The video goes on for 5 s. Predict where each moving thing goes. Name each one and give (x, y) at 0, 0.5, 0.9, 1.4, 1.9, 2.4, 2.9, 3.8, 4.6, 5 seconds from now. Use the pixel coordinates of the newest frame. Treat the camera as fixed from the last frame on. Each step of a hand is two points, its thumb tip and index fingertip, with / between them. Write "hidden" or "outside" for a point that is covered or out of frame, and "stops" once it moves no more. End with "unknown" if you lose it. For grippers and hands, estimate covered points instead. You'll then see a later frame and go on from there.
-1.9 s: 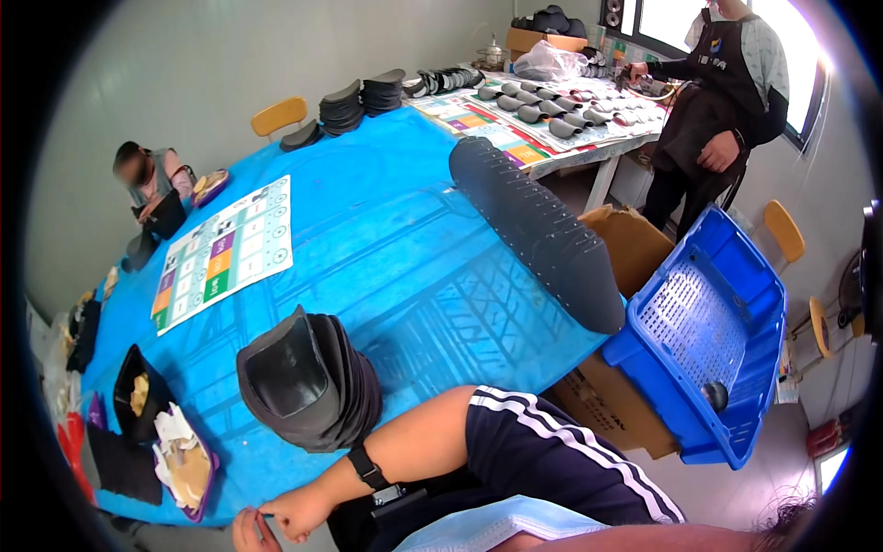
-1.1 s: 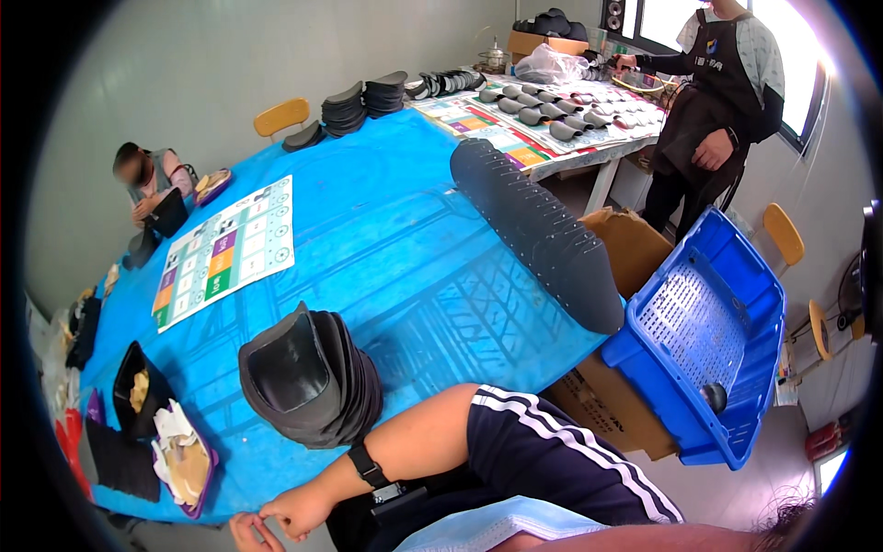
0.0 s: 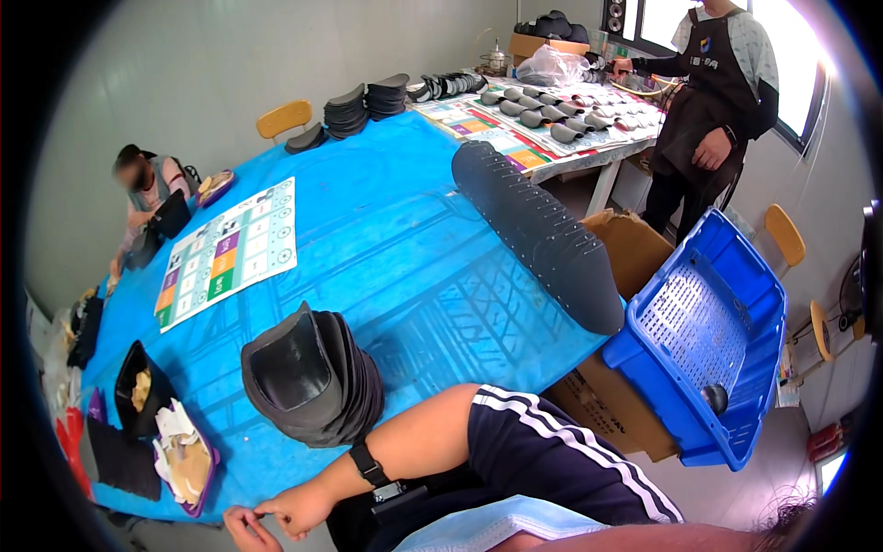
right hand: (294, 529)/(252, 507) (292, 528)/(252, 509) (294, 528)/(253, 509) (295, 527)/(254, 508) (292, 529)/(257, 511) (292, 529)/(257, 512) (295, 530)/(260, 511) (296, 532)/(262, 515) (300, 533)/(264, 518) (293, 536)/(265, 526)

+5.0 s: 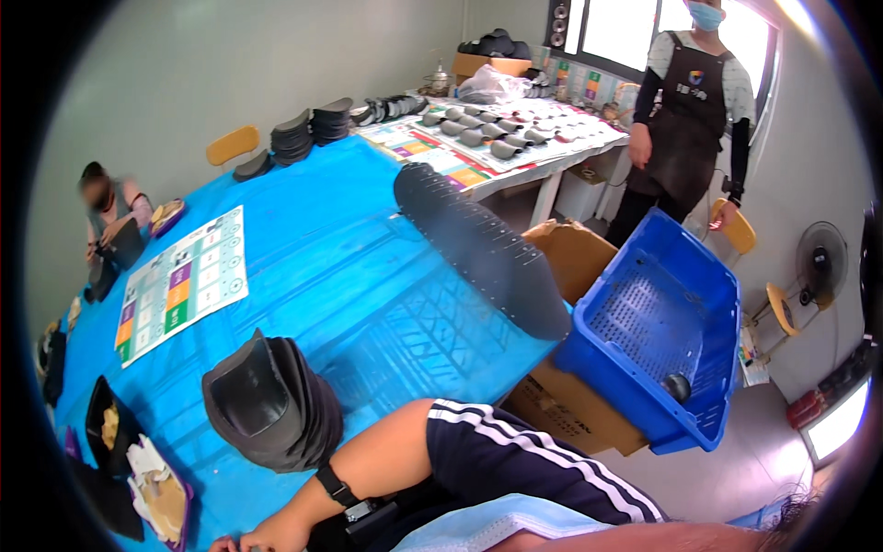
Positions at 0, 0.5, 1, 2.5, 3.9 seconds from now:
small thin metal tool: (257, 548) (232, 537) hidden hidden hidden
left hand: (233, 543)/(229, 543) (237, 541)/(231, 540) (240, 548)/(234, 548) (213, 543)/(205, 537) unknown
right hand: outside outside outside outside outside/(232, 551)

